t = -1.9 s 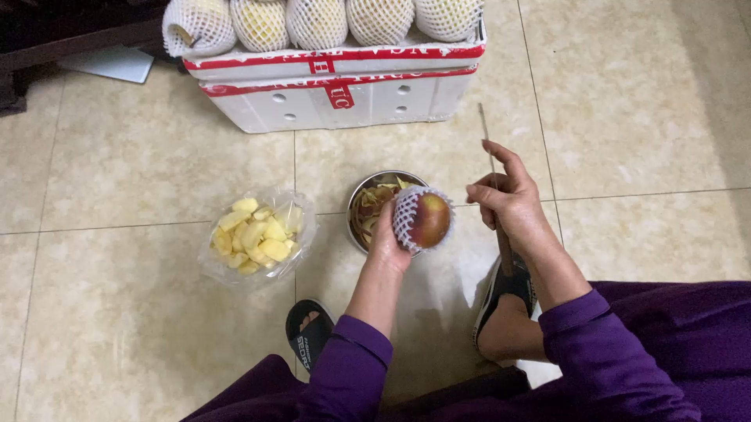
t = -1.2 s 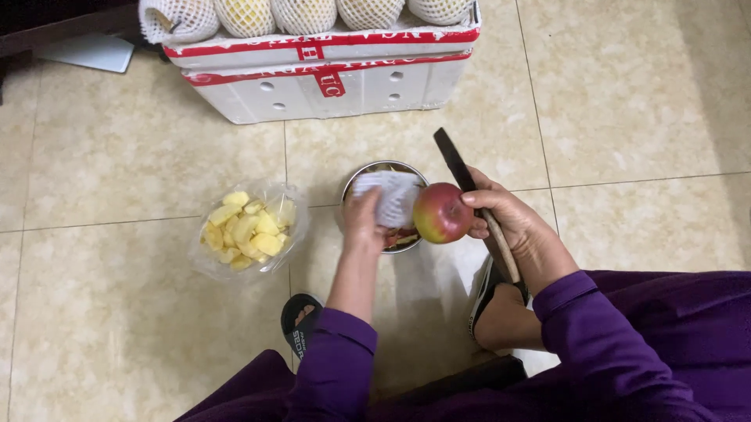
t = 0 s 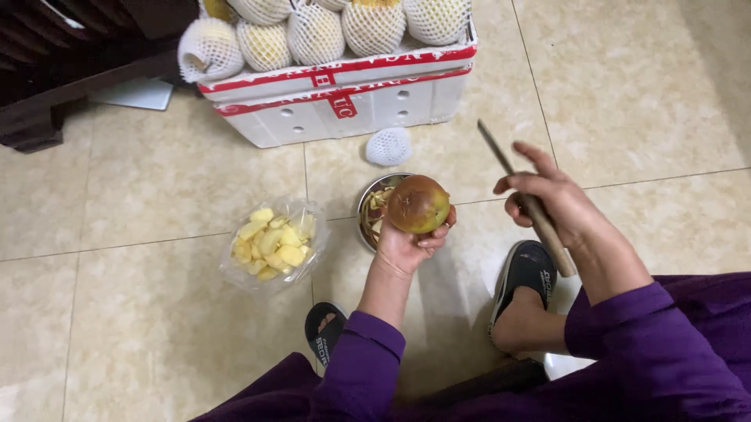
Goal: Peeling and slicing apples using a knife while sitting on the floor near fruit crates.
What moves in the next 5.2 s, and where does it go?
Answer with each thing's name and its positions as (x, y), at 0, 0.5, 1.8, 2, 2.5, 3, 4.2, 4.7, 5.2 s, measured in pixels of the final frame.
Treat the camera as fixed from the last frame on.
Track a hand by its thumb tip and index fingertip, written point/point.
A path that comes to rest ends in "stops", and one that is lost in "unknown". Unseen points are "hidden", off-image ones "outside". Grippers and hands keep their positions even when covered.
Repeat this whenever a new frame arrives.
knife with wooden handle: (526, 197) (494, 254) (453, 261) (451, 261) (433, 262) (425, 270) (420, 265) (425, 256) (434, 256)
red-yellow apple: (418, 205) (422, 209) (429, 215) (425, 216) (409, 222) (401, 231) (396, 241) (388, 243) (387, 241)
left hand: (389, 188)/(445, 193) (397, 204)/(398, 199) (430, 231)/(404, 216) (426, 231)/(400, 216) (408, 225)/(386, 220) (393, 231)/(383, 231) (386, 239)/(380, 246) (379, 242)/(381, 244) (379, 249)/(375, 241)
right hand: (513, 177)/(518, 142) (505, 254)/(489, 210) (451, 266)/(459, 216) (448, 266)/(451, 221) (430, 262)/(427, 230) (415, 256)/(416, 237) (407, 247)/(408, 245) (420, 239)/(422, 250) (425, 235)/(428, 244)

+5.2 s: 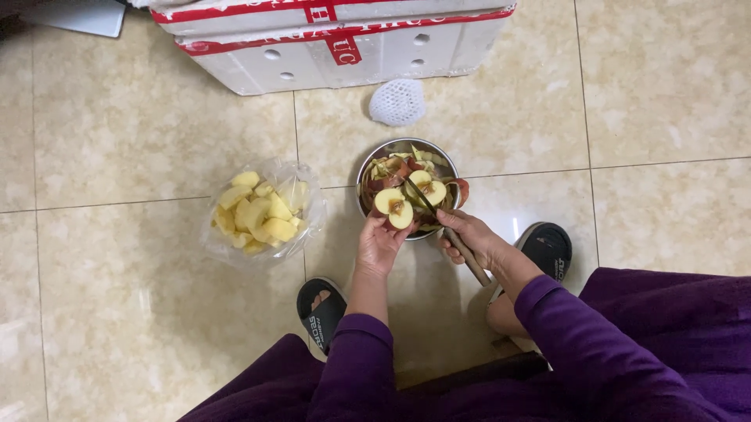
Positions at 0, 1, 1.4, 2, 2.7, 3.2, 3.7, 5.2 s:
knife with wooden handle: (446, 230) (485, 179) (494, 184) (467, 257) (455, 253) (467, 248) (463, 251) (455, 246)
red-yellow apple: (393, 209) (453, 229) (460, 229) (426, 196) (423, 200) (433, 202) (431, 207) (420, 208)
left hand: (384, 217)/(379, 207) (450, 236)/(445, 177) (458, 238)/(449, 175) (404, 209)/(409, 165) (415, 221)/(404, 170) (435, 236)/(412, 172) (421, 233)/(411, 170) (419, 220)/(405, 176)
right hand: (438, 207)/(439, 214) (462, 208)/(475, 144) (474, 208)/(494, 138) (472, 265)/(461, 209) (455, 263)/(447, 214) (470, 246)/(453, 199) (459, 256)/(447, 200) (453, 238)/(442, 197)

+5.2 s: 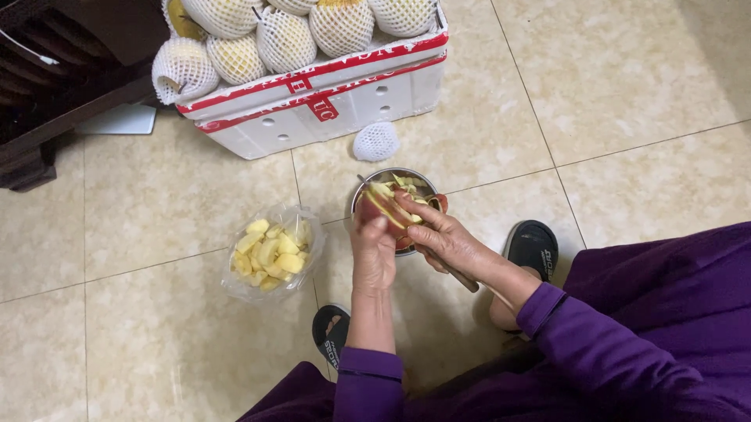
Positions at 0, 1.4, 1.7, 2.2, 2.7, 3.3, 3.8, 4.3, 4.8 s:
knife with wooden handle: (417, 233) (417, 234) (409, 242) (428, 234) (399, 249) (409, 280) (414, 295) (430, 288) (419, 296)
red-yellow apple: (385, 209) (369, 223) (362, 234) (343, 242) (356, 220) (364, 237) (370, 251) (380, 258) (374, 267)
left hand: (383, 216)/(370, 187) (349, 232)/(362, 210) (340, 244)/(352, 226) (319, 247)/(342, 231) (325, 219)/(359, 208) (331, 243)/(363, 227) (327, 254)/(363, 231) (336, 248)/(381, 246) (319, 255)/(358, 224)
right hand: (411, 225)/(400, 197) (417, 212)/(406, 219) (408, 217)/(404, 235) (422, 205)/(424, 231) (395, 260)/(384, 207) (395, 304)/(385, 235) (398, 322)/(381, 245) (424, 290)/(397, 244) (411, 321)/(388, 256)

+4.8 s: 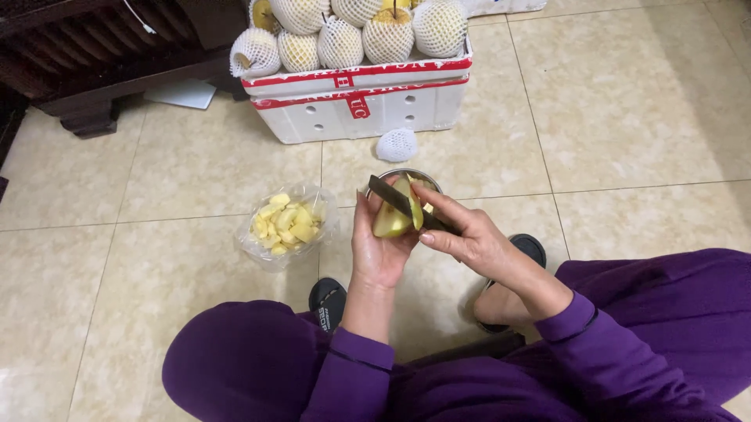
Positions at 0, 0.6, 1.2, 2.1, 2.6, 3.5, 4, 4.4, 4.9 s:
left hand: (355, 190)/(389, 176) (360, 192)/(393, 178) (362, 194)/(396, 184) (397, 227)/(402, 179) (397, 244)/(397, 183) (407, 228)/(403, 189) (407, 243)/(409, 179) (404, 224)/(404, 192) (407, 235)/(399, 189)
right hand: (423, 240)/(413, 189) (427, 229)/(413, 190) (432, 221)/(422, 183) (432, 240)/(422, 188) (436, 236)/(429, 188) (426, 233)/(422, 186) (439, 228)/(423, 193) (429, 236)/(427, 176) (434, 231)/(423, 193)

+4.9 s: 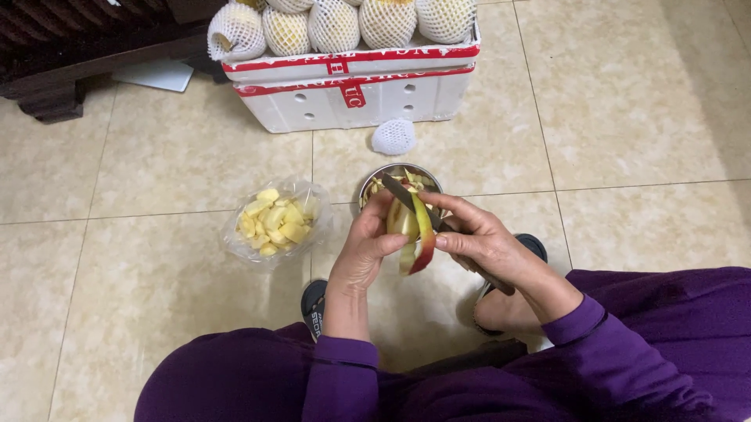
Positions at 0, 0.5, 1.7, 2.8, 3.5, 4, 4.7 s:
knife with wooden handle: (444, 230) (431, 228) (459, 222) (407, 237) stops
red-yellow apple: (402, 219) (390, 216) (362, 216) (373, 217) (372, 224) (369, 227) (370, 230)
left hand: (407, 242)/(397, 190) (395, 239)/(384, 190) (338, 207)/(352, 191) (353, 212)/(367, 187) (367, 234)/(369, 185) (361, 240)/(369, 188) (369, 249)/(373, 192)
right hand: (436, 239)/(424, 196) (422, 221)/(409, 193) (437, 202)/(435, 186) (392, 255)/(380, 186) (403, 255)/(388, 204) (403, 252)/(383, 206) (397, 255)/(380, 204)

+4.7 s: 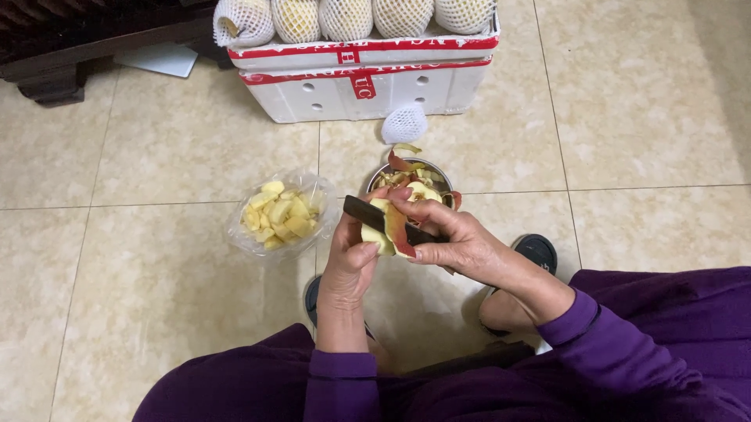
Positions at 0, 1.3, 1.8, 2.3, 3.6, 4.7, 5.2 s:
knife with wooden handle: (419, 237) (413, 236) (450, 202) (442, 230) (414, 229) (434, 220) (434, 224)
red-yellow apple: (380, 229) (377, 234) (368, 231) (361, 219) (369, 219) (366, 218) (361, 214)
left hand: (380, 249)/(384, 188) (369, 245)/(384, 196) (358, 244)/(380, 200) (332, 217)/(364, 193) (350, 213)/(366, 187) (337, 211)/(368, 187) (335, 211)/(361, 201)
right hand: (408, 256)/(391, 202) (404, 248)/(388, 217) (443, 191)/(439, 172) (430, 203)/(431, 224) (403, 241)/(389, 201) (431, 192)/(415, 195) (428, 198)/(418, 205)

